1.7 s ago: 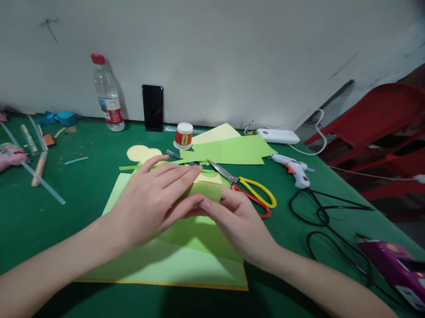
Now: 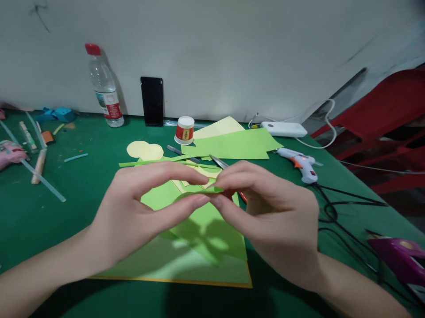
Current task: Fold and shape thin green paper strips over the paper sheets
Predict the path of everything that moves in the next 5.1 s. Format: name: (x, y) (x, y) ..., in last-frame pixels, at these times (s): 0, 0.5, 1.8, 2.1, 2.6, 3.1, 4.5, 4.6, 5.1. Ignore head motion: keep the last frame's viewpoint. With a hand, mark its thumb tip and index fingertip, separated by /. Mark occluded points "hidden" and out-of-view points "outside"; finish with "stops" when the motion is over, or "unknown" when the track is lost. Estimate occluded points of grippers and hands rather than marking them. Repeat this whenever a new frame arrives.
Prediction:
long green paper strip: (198, 205) (191, 213) (162, 240) (165, 248) (177, 237) (176, 245) (168, 236) (160, 231) (166, 241)
left hand: (203, 197)/(210, 187) (203, 193)/(207, 201) (203, 214)/(197, 236) (205, 229)/(197, 250) (205, 231)/(202, 244) (205, 234)/(200, 254) (186, 229)/(175, 247) (181, 226)/(171, 243) (188, 233)/(183, 248)
right hand: (210, 195)/(215, 202) (206, 197)/(212, 208) (197, 206)/(214, 212) (215, 200)/(223, 206) (223, 207)/(243, 217) (215, 225)/(216, 234) (248, 211)/(254, 225) (257, 201)/(261, 214) (202, 226)/(193, 230)

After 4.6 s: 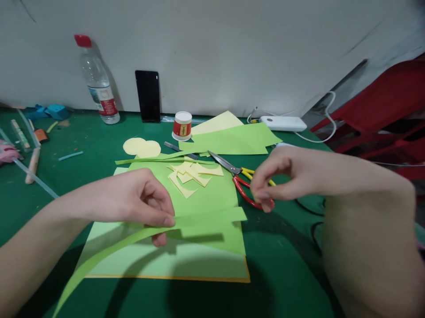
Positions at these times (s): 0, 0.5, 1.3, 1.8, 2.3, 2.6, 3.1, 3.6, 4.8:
long green paper strip: (154, 231) (162, 241) (145, 229) (157, 236) (155, 242) (164, 237) (204, 206) (191, 201) (191, 191)
left hand: (175, 225)/(165, 243) (183, 232)/(179, 247) (171, 216)/(163, 232) (182, 227)/(170, 240) (175, 225)/(174, 239) (181, 228)/(181, 237) (169, 215)/(165, 224) (183, 200)/(185, 205) (186, 191)/(184, 196)
right hand: (254, 198)/(258, 211) (198, 224)/(189, 229) (215, 181)/(211, 183) (222, 213)/(231, 225) (214, 211)/(206, 212) (194, 222)/(197, 233) (239, 194)/(242, 199) (196, 202)/(195, 212) (195, 197)/(193, 207)

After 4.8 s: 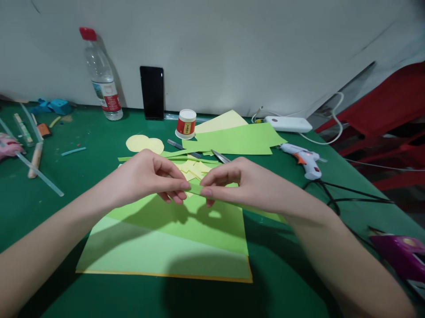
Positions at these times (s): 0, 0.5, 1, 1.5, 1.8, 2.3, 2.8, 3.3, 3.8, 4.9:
long green paper strip: (198, 189) (194, 193) (201, 185) (206, 194) (204, 198) (210, 195) (198, 189) (207, 183) (201, 188) (202, 186)
left hand: (193, 188)/(190, 194) (191, 192)/(192, 198) (187, 182)/(188, 183) (202, 191)/(206, 191) (193, 197)/(205, 203) (180, 175)/(177, 181) (194, 189)/(194, 205) (184, 178)/(183, 192) (174, 177)/(177, 162) (179, 187)/(178, 181)
right hand: (202, 195)/(199, 205) (196, 195)/(195, 208) (209, 189)/(210, 207) (212, 197)/(209, 215) (205, 202)/(202, 217) (221, 199)/(218, 213) (200, 189)/(193, 192) (209, 186)/(206, 188) (212, 191)/(207, 195) (215, 190)/(210, 193)

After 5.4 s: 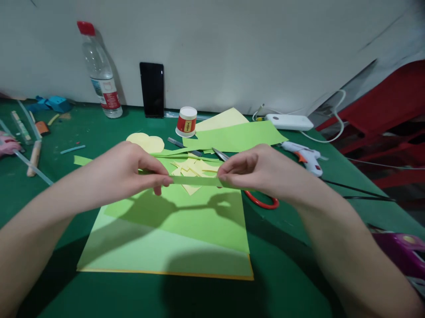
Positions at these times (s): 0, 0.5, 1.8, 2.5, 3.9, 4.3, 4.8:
long green paper strip: (198, 181) (196, 189) (162, 181) (198, 184) (191, 190) (197, 192) (199, 166)
left hand: (169, 178)/(161, 192) (192, 193)/(191, 204) (189, 182)/(187, 184) (197, 184)/(196, 190) (188, 191)/(188, 199) (196, 196)/(196, 205) (163, 169)/(166, 180)
right hand: (223, 181)/(219, 184) (201, 188)/(195, 194) (222, 173)/(220, 180) (214, 180)/(212, 186) (216, 179)/(208, 180) (207, 192)/(202, 199) (238, 161)/(240, 169)

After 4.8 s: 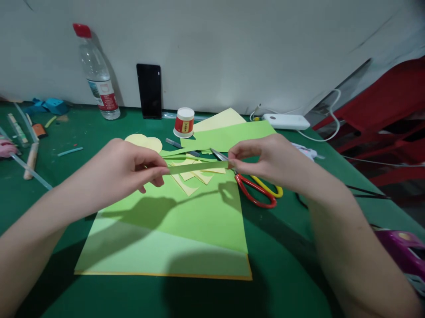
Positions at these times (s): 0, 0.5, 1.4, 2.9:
long green paper strip: (196, 167) (194, 190) (182, 171) (231, 154)
left hand: (159, 171)/(162, 182) (191, 191)/(190, 203) (180, 173)/(179, 182) (184, 178)/(186, 185)
right hand: (234, 162)/(237, 169) (199, 189)/(194, 195) (228, 160)/(225, 157) (236, 143)/(248, 173)

